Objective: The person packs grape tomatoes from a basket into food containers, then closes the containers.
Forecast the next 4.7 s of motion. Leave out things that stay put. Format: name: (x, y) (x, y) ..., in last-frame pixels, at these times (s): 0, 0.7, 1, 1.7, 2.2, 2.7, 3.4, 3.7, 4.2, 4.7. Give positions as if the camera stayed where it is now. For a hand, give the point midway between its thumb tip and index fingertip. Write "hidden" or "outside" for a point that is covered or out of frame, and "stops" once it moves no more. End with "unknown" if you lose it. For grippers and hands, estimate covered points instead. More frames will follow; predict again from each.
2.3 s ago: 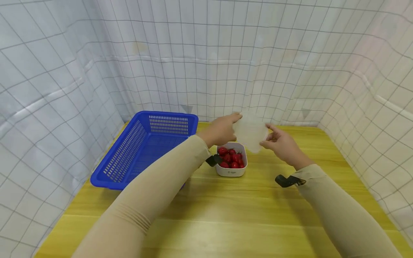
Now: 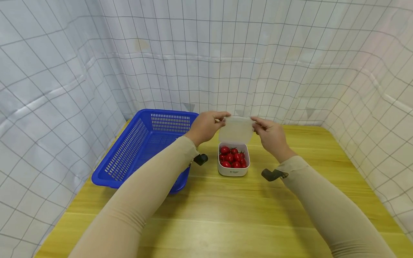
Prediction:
translucent plastic container lid: (237, 130) (236, 129) (236, 130) (236, 133) (237, 139) (236, 145) (235, 151) stops
left hand: (222, 119) (222, 121) (221, 123) (222, 130) (221, 140) (219, 149) (217, 157) (217, 159) (220, 161) (219, 150)
right hand: (245, 121) (245, 122) (244, 123) (245, 129) (244, 138) (242, 147) (241, 159) (240, 161) (240, 164) (236, 147)

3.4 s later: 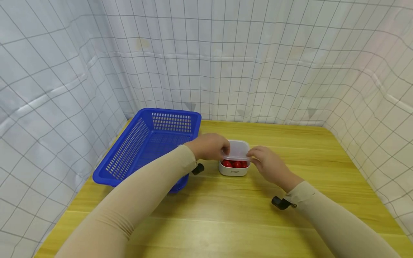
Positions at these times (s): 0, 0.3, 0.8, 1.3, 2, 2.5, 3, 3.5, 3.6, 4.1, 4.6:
right hand: (242, 159) (241, 161) (240, 163) (237, 147) (236, 151) (237, 153) (237, 154) (236, 154) (236, 154) (234, 153) (231, 155)

